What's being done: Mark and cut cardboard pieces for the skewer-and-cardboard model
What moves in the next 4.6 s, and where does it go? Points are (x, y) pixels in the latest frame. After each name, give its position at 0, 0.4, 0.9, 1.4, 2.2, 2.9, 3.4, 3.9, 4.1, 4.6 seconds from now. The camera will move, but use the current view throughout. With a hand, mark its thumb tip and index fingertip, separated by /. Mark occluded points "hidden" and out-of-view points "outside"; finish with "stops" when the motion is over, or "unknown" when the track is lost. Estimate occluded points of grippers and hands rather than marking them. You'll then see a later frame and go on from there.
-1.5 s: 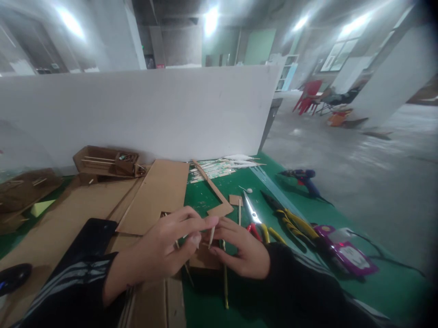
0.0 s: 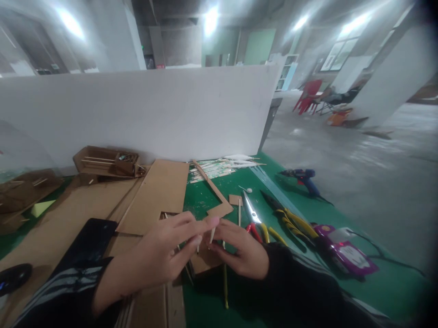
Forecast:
small cardboard box with two holes: (205, 258) (205, 256) (206, 254) (206, 248) (205, 235) (205, 235) (204, 236) (201, 253) stops
short wooden stick: (198, 248) (198, 247) (197, 246) (195, 235) hidden hidden hidden hidden (194, 240) (193, 235)
left hand: (196, 238)/(219, 220) (195, 237)/(218, 220) (195, 238)/(218, 221) (191, 257)/(216, 222) (192, 257)/(216, 222) (192, 252)/(215, 215) (195, 251)/(216, 217) unknown
right hand: (212, 244)/(206, 247) (213, 244)/(206, 248) (210, 280)/(199, 228) (209, 264)/(204, 214) (221, 255)/(213, 204) (219, 249)/(213, 225) (218, 250)/(214, 221) (221, 251)/(215, 215) (216, 264)/(208, 211) (214, 264)/(201, 218)

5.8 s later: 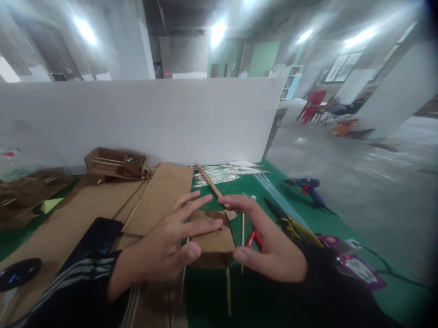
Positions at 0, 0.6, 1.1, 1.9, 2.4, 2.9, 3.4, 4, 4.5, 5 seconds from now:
small cardboard box with two holes: (211, 239) (211, 238) (211, 238) (212, 238) (212, 238) (209, 252) (207, 261) (207, 262) (208, 260) (214, 238)
left hand: (204, 253)/(223, 225) (203, 254)/(223, 223) (203, 247)/(223, 221) (205, 249)/(223, 221) (205, 249)/(223, 221) (208, 251)/(221, 222) (206, 246)/(222, 223) (211, 246)/(220, 226) (210, 244)/(219, 225) (205, 279)/(221, 226)
right hand: (230, 249)/(224, 204) (227, 254)/(222, 229) (227, 249)/(220, 227) (226, 251)/(223, 227) (228, 253)/(224, 225) (228, 277)/(219, 209) (224, 294)/(207, 232) (223, 292)/(206, 237) (222, 289)/(207, 234) (230, 265)/(227, 209)

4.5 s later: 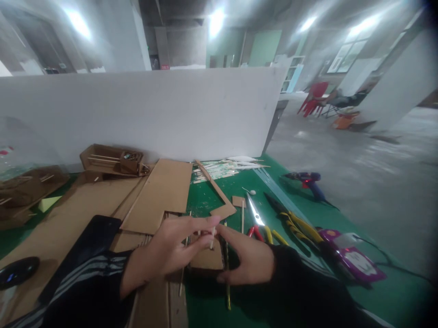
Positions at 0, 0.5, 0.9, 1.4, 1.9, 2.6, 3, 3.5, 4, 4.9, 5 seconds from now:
small cardboard box with two holes: (207, 256) (212, 235) (207, 258) (210, 235) (207, 256) (207, 256) (206, 257) (206, 254) (206, 254) (209, 235) (209, 235)
left hand: (208, 240)/(217, 221) (202, 277)/(220, 222) (199, 276)/(221, 223) (198, 270)/(220, 223) (198, 266)/(220, 222) (200, 264)/(221, 224) (200, 263)/(220, 222) (202, 262)/(220, 222) (201, 258)/(220, 222) (197, 256)/(219, 221) (195, 254)/(219, 220)
right hand: (221, 284)/(205, 230) (229, 261)/(226, 205) (235, 260)/(223, 205) (229, 258)/(226, 205) (222, 288)/(211, 216) unknown

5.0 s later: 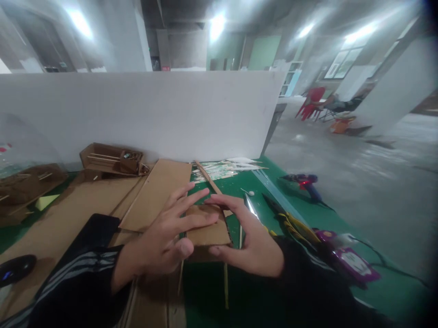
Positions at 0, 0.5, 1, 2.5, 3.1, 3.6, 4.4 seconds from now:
small cardboard box with two holes: (208, 232) (206, 252) (206, 234) (205, 249) (204, 253) (203, 252) (202, 245)
short wooden stick: (199, 238) (198, 237) hidden (197, 236) (196, 235) (194, 229) (189, 264)
left hand: (195, 251)/(218, 218) (198, 251)/(219, 219) (200, 251)/(219, 220) (197, 251)/(218, 219) (190, 240)/(217, 216) (153, 181)/(194, 175) (179, 187)/(189, 184)
right hand: (210, 251)/(213, 198) (219, 288)/(202, 218) (223, 248)/(224, 200) (215, 265)/(202, 218) (211, 275)/(207, 214) (206, 277)/(197, 229) (197, 263)/(193, 248)

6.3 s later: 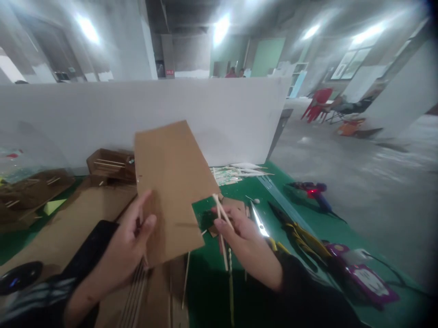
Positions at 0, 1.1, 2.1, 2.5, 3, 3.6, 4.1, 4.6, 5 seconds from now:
short wooden stick: (224, 213) (179, 234) (196, 225) (219, 221) (227, 253) (237, 284) (228, 281) stops
short wooden stick: (222, 239) (196, 236) (197, 263) stops
yellow patterned pencil: (231, 278) (231, 278) (231, 278) (231, 278) (231, 278) (231, 278) (231, 273) (220, 229) (196, 209)
right hand: (216, 217)/(212, 214) (200, 252)/(191, 226) (205, 244)/(198, 230) (218, 229)/(211, 219) (234, 255)/(229, 250) (250, 287)/(235, 278) (236, 279)/(237, 285) (257, 234)/(242, 226) (185, 199)/(188, 210)

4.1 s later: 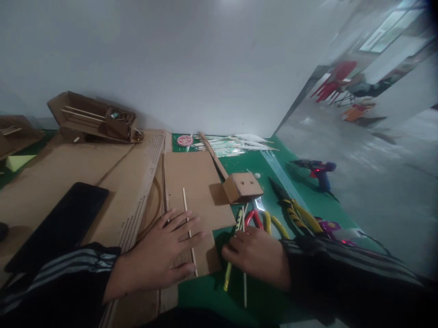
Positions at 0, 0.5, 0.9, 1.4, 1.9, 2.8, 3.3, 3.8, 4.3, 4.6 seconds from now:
yellow patterned pencil: (233, 249) hidden (197, 176) (205, 170) (207, 169) (210, 175) (212, 176) (213, 174) (212, 169) (209, 170)
right hand: (229, 246)/(229, 251) (285, 215)/(263, 203) (182, 165)/(185, 178) (184, 169)/(190, 184) (184, 170)/(187, 178) (189, 166)/(186, 182) (189, 166)/(184, 181) (186, 168)/(185, 182) (183, 170)/(191, 183) (180, 174)/(188, 185)

